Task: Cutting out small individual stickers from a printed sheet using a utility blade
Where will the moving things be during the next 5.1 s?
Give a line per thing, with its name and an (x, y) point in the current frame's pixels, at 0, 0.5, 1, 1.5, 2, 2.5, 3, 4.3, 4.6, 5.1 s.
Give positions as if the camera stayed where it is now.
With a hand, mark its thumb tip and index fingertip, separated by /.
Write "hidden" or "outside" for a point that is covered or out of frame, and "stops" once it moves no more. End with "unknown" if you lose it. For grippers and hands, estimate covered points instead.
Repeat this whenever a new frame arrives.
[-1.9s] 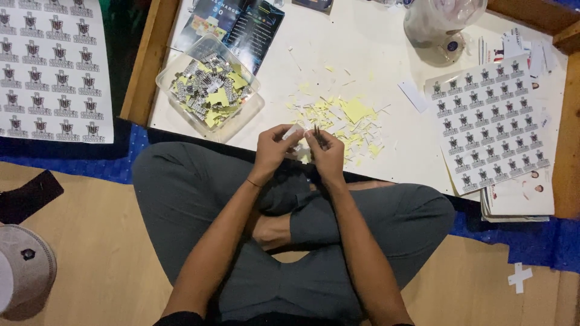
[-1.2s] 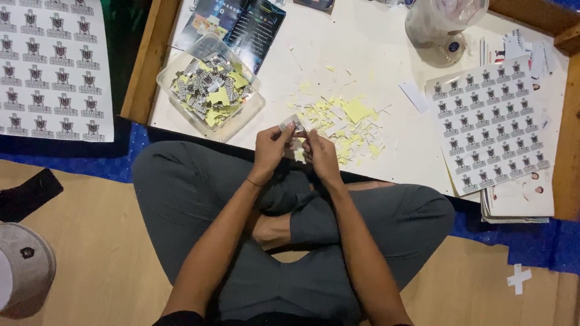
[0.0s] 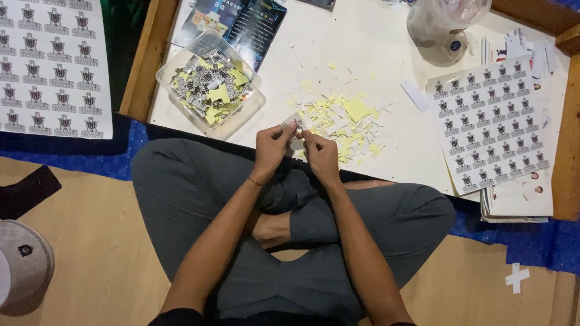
small dark cutting tool: (302, 135) (301, 135) (314, 140) (306, 133) stops
right hand: (305, 127)/(302, 154) (305, 130)/(299, 146) (302, 136)/(301, 142) (313, 128)/(300, 140) (307, 131)/(299, 144) (309, 130)/(298, 140) (307, 129)/(299, 142) (315, 127)/(306, 131) (306, 129)/(302, 152) (308, 127)/(304, 153)

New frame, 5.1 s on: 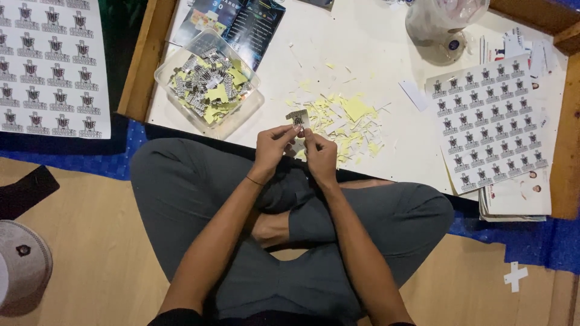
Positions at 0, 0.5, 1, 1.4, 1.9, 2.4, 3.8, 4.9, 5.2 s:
small dark cutting tool: (304, 133) (304, 133) (321, 140) (320, 138) (302, 134) (302, 133) (318, 140) (304, 134) (304, 135)
right hand: (307, 127)/(303, 153) (305, 128)/(303, 153) (314, 127)/(308, 131) (311, 130)/(308, 137) (304, 131)/(300, 152) (305, 129)/(302, 152) (306, 130)/(304, 133) (308, 128)/(302, 146) (308, 129)/(302, 145)

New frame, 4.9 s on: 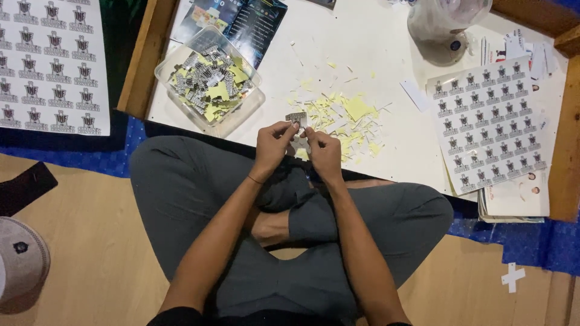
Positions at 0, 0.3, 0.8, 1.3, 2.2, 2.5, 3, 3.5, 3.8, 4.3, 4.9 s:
small dark cutting tool: (304, 133) (305, 134) (306, 134) (303, 133) (303, 134) (303, 133) (304, 134) (304, 133) (303, 132) (318, 136) (307, 132)

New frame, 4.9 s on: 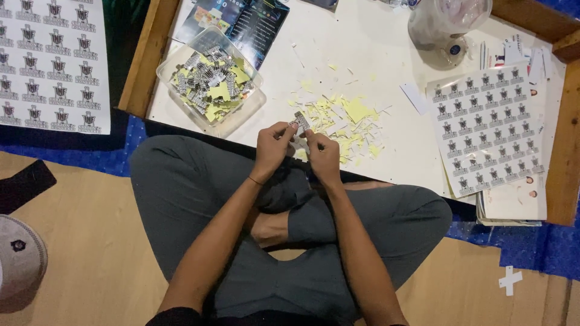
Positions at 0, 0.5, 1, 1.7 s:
small printed logo sticker: (301, 122) (301, 122) (299, 122) (288, 124)
small dark cutting tool: (306, 133) (306, 133) (317, 142) (320, 137)
left hand: (294, 125)/(297, 134) (293, 125)/(296, 134) (295, 126)/(297, 134) (293, 126)/(295, 122)
right hand: (308, 130)/(301, 141) (308, 131)/(301, 143) (305, 133)/(302, 134) (309, 136)/(308, 129)

